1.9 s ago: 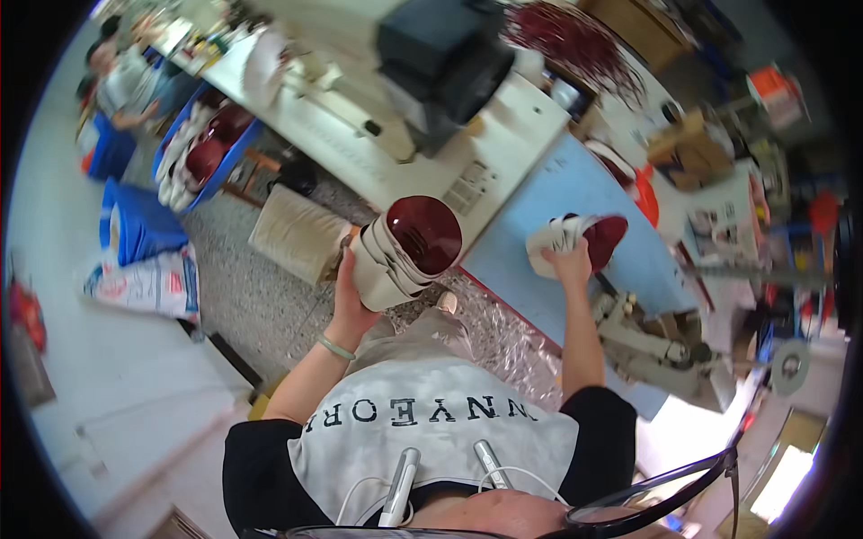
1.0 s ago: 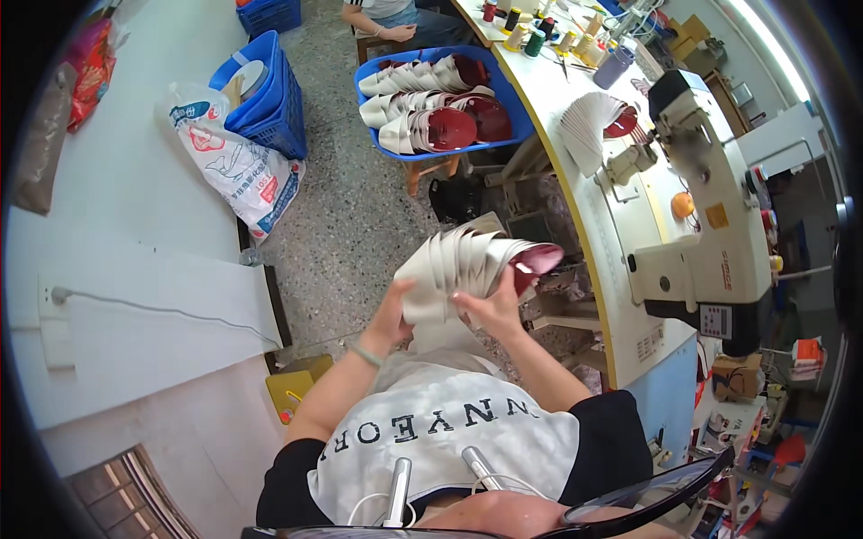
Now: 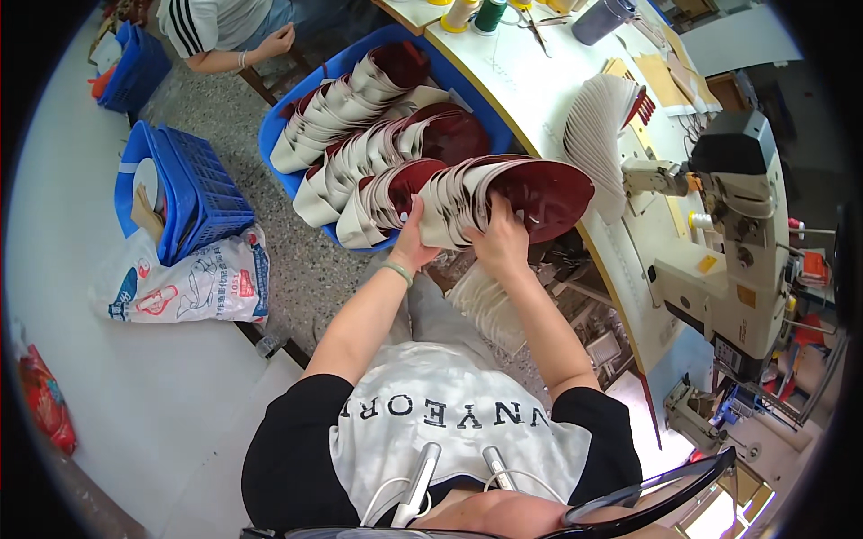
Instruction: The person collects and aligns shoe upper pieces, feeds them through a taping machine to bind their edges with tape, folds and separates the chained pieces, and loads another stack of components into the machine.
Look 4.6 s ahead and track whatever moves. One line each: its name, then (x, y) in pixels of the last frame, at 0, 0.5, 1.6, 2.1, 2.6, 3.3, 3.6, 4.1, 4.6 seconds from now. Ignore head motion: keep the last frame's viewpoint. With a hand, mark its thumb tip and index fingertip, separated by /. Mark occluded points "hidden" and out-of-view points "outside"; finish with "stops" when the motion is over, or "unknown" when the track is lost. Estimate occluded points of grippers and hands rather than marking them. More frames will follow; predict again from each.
nested stack of cream shoe uppers with red interior: (499, 202) (456, 188) (440, 200) (423, 167) (375, 143) (417, 220) (416, 208) (415, 197) (429, 208)
nested stack of cream shoe uppers with red interior: (383, 205) (383, 205) (379, 213) (340, 183) (304, 169) (362, 233) (364, 225) (360, 215) (370, 218)
left hand: (413, 195)/(448, 193) (402, 193)/(422, 199) (378, 245)/(352, 226) (341, 229)/(311, 209) (310, 214)/(278, 198) (360, 264)/(338, 244) (360, 253)/(342, 236) (357, 241)/(340, 224) (363, 246)/(346, 226)
right hand: (469, 232)/(494, 191) (445, 210)/(462, 184) (456, 228)/(470, 204) (447, 208)/(446, 186) (401, 175)/(405, 155) (438, 247)/(452, 211) (433, 231)/(446, 199) (431, 216)/(445, 184) (444, 237)/(463, 204)

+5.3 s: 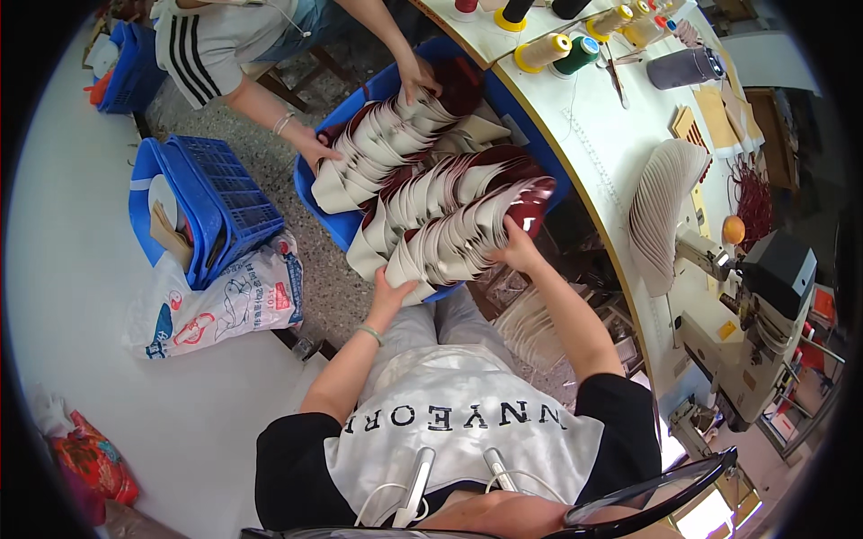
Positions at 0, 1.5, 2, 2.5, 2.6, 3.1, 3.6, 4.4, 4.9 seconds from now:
nested stack of cream shoe uppers with red interior: (465, 243) (391, 142) (395, 144) (395, 144) (395, 144) (395, 144) hidden hidden hidden
nested stack of cream shoe uppers with red interior: (418, 264) (359, 176) (355, 175) (355, 175) (355, 175) (355, 175) hidden hidden hidden
large fanned stack of cream and maroon shoe uppers: (663, 209) (663, 209) (663, 209) (654, 189) (658, 188) (630, 440) (605, 512) (672, 466) (637, 467)
left hand: (416, 283)/(393, 264) (327, 173)/(333, 177) (370, 190)/(364, 179) (638, 214)/(627, 207) (629, 214)/(621, 210) (593, 441)/(608, 396) (595, 500)/(611, 479) (702, 366)/(712, 349) (689, 393)/(682, 388)
right hand: (490, 257)/(497, 218) (395, 139)/(420, 118) (593, 158)/(598, 148) (670, 168)/(661, 173) (658, 181)/(653, 175) (591, 453)/(616, 433) (602, 505)/(605, 512) (665, 465)/(666, 465) (631, 476)/(630, 469)

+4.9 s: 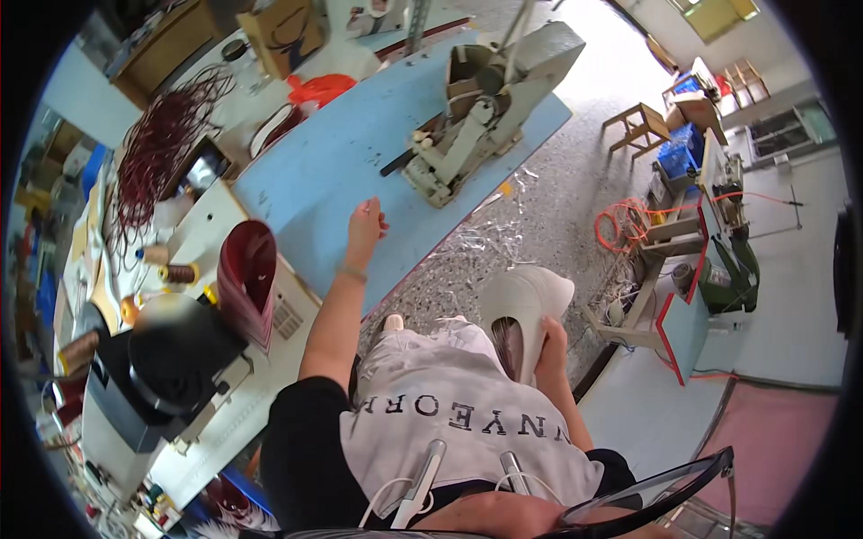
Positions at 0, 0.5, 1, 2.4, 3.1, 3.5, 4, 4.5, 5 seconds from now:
large fanned stack of cream and maroon shoe uppers: (523, 313) (586, 258) (606, 143) (525, 261) (544, 251) (528, 243) (523, 243) (533, 282) (528, 216)
left hand: (376, 198)/(378, 204) (348, 146)/(357, 156) (483, 180)/(463, 161) (490, 272)/(482, 252) (521, 279)/(506, 266) (525, 256)/(496, 255) (528, 256)/(499, 251) (519, 282)/(503, 274) (519, 248)/(497, 241)
right hand: (543, 322)/(532, 314) (605, 268)/(587, 263) (606, 155)/(590, 134) (559, 247)/(540, 215) (570, 221)/(542, 204) (546, 204)/(537, 200) (550, 201)/(535, 199) (555, 229)/(537, 211) (550, 203)/(542, 209)

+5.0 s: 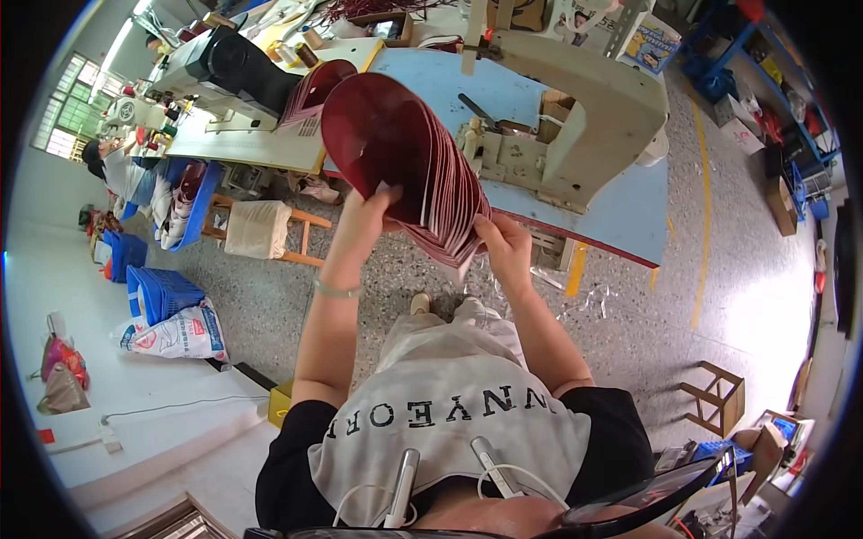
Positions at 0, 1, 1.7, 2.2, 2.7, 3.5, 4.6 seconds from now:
large fanned stack of cream and maroon shoe uppers: (409, 164) (373, 259) (370, 234) (387, 187) (440, 218) (453, 164) (412, 252)
left hand: (391, 190)/(395, 177) (338, 262)/(355, 225) (331, 246)/(354, 209) (355, 178)/(370, 164) (403, 194)/(409, 177) (422, 170)/(421, 159) (436, 239)/(422, 204)
right hand: (479, 221)/(474, 224) (452, 269)/(461, 225) (461, 246)/(465, 220) (466, 210)/(471, 193) (482, 244)/(487, 220) (496, 207)/(494, 201) (410, 314)/(435, 216)

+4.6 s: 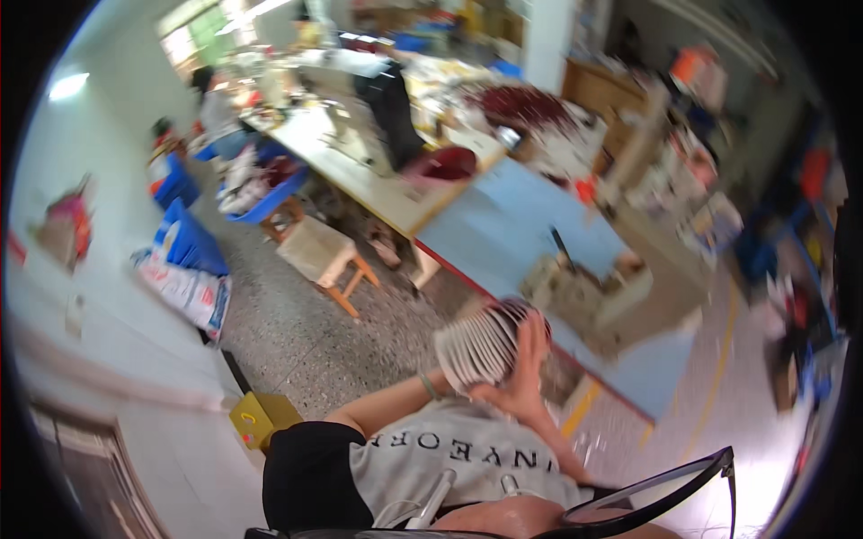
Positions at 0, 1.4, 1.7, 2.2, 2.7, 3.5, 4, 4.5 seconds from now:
large fanned stack of cream and maroon shoe uppers: (485, 345) (513, 319) (529, 343) (541, 322) (544, 323) (577, 255) (573, 230) (576, 215)
left hand: (502, 343)/(503, 311) (508, 318)/(530, 290) (531, 329)/(559, 321) (517, 317)/(537, 293) (541, 307)/(559, 299) (566, 231)/(568, 236) (549, 204)/(554, 209) (547, 261)/(547, 261)
right hand: (468, 392)/(525, 324) (507, 355)/(543, 348) (524, 368)/(530, 368) (556, 343)/(562, 342) (511, 347)/(522, 330) (560, 278)/(582, 260) (577, 245)/(596, 244) (577, 261)/(592, 260)

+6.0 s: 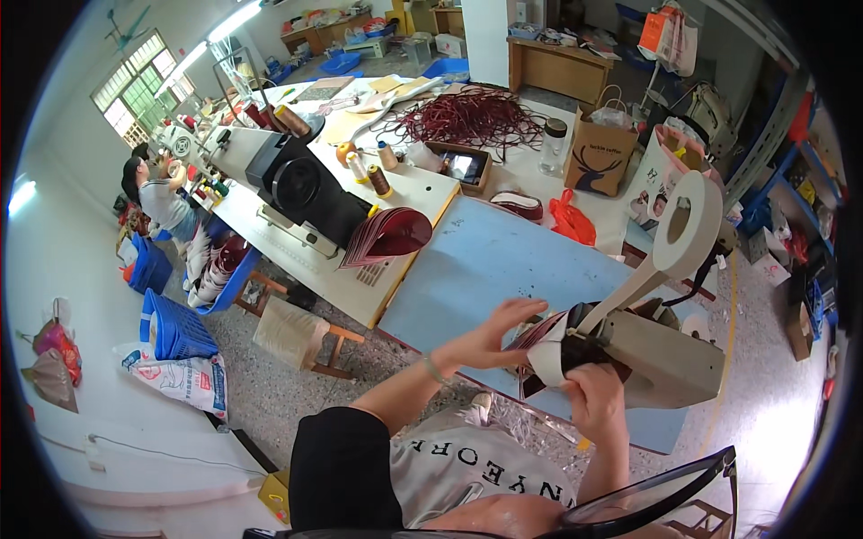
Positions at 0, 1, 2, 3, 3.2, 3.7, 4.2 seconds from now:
large fanned stack of cream and maroon shoe uppers: (550, 353) (571, 359) (571, 359) (557, 367) (552, 366) stops
single cream and maroon shoe upper: (549, 353) (554, 371) (564, 350) (555, 309) stops
left hand: (531, 357)/(545, 306) (531, 360)/(539, 352) (545, 323)/(538, 326) (535, 358)/(532, 320) (532, 363)/(532, 322) (524, 362)/(530, 320) (517, 367)/(525, 327)
right hand: (568, 382)/(573, 380) (571, 383)/(578, 375) (596, 354)/(606, 328) (575, 364)/(585, 359) (565, 368)/(570, 372) (567, 369)/(570, 371) (561, 377)/(563, 377)

